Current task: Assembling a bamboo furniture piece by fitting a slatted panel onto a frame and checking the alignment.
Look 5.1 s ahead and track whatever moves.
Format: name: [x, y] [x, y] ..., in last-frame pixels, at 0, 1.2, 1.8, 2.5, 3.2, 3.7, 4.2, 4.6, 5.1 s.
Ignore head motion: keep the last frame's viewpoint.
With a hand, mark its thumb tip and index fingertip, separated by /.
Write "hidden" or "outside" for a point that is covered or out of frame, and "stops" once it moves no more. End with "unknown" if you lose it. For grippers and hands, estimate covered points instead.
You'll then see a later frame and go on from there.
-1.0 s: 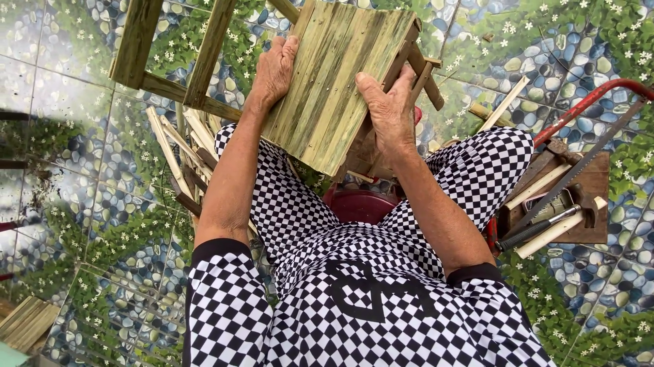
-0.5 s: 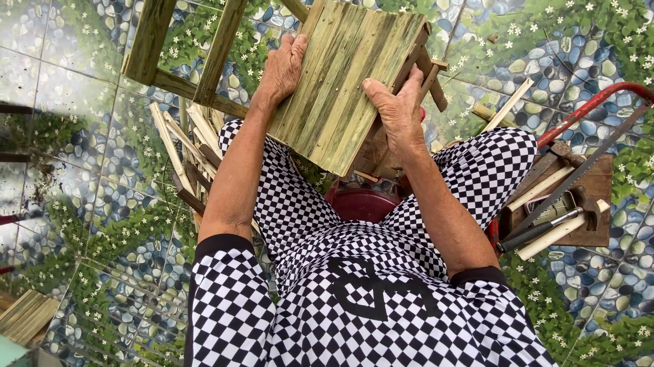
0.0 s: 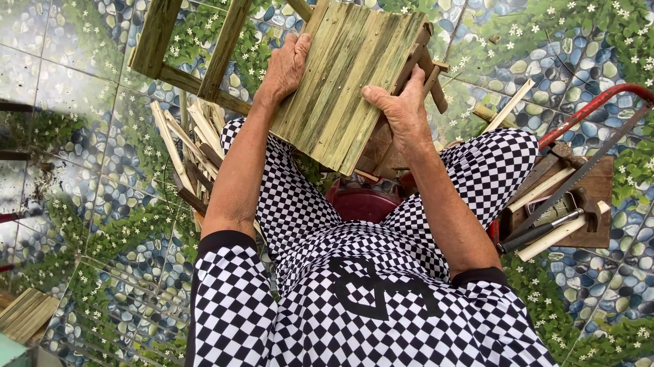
slatted bamboo panel: [347, 84] [356, 87] [360, 92] [373, 102] [376, 109] [375, 108] [377, 108] stops
bamboo chair frame: [224, 53] [237, 44] [242, 48] [275, 50] [283, 62] [289, 71] [292, 69] stops
left hand: [305, 36]/[302, 53] [313, 35]/[309, 44] [318, 37]/[312, 44] [340, 48]/[327, 44] [336, 64]/[323, 47] [339, 60]/[326, 54] [308, 74]/[312, 78] [321, 78]/[322, 69] [313, 83]/[310, 87]
right hand: [365, 89]/[421, 68] [393, 84]/[422, 74] [407, 93]/[423, 87] [417, 120]/[434, 120] [421, 125]/[421, 130] [427, 119]/[436, 116] [428, 118]/[458, 105] stops

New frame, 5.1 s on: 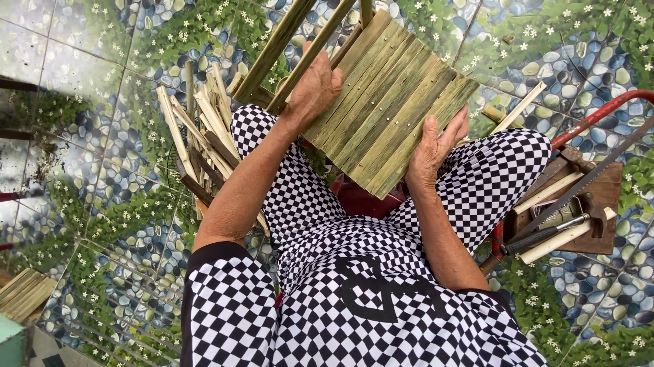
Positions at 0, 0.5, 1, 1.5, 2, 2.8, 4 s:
left hand: [322, 75]/[319, 79] [323, 82]/[317, 88] [341, 76]/[331, 79] [349, 71]/[331, 67] [350, 69]/[329, 55] [434, 164]/[450, 123] [431, 158]/[442, 125]
right hand: [433, 116]/[469, 106] [431, 117]/[467, 107] [425, 118]/[469, 107] [431, 119]/[466, 109] [432, 118]/[454, 115] [465, 134]/[449, 116] [534, 236]/[539, 242]

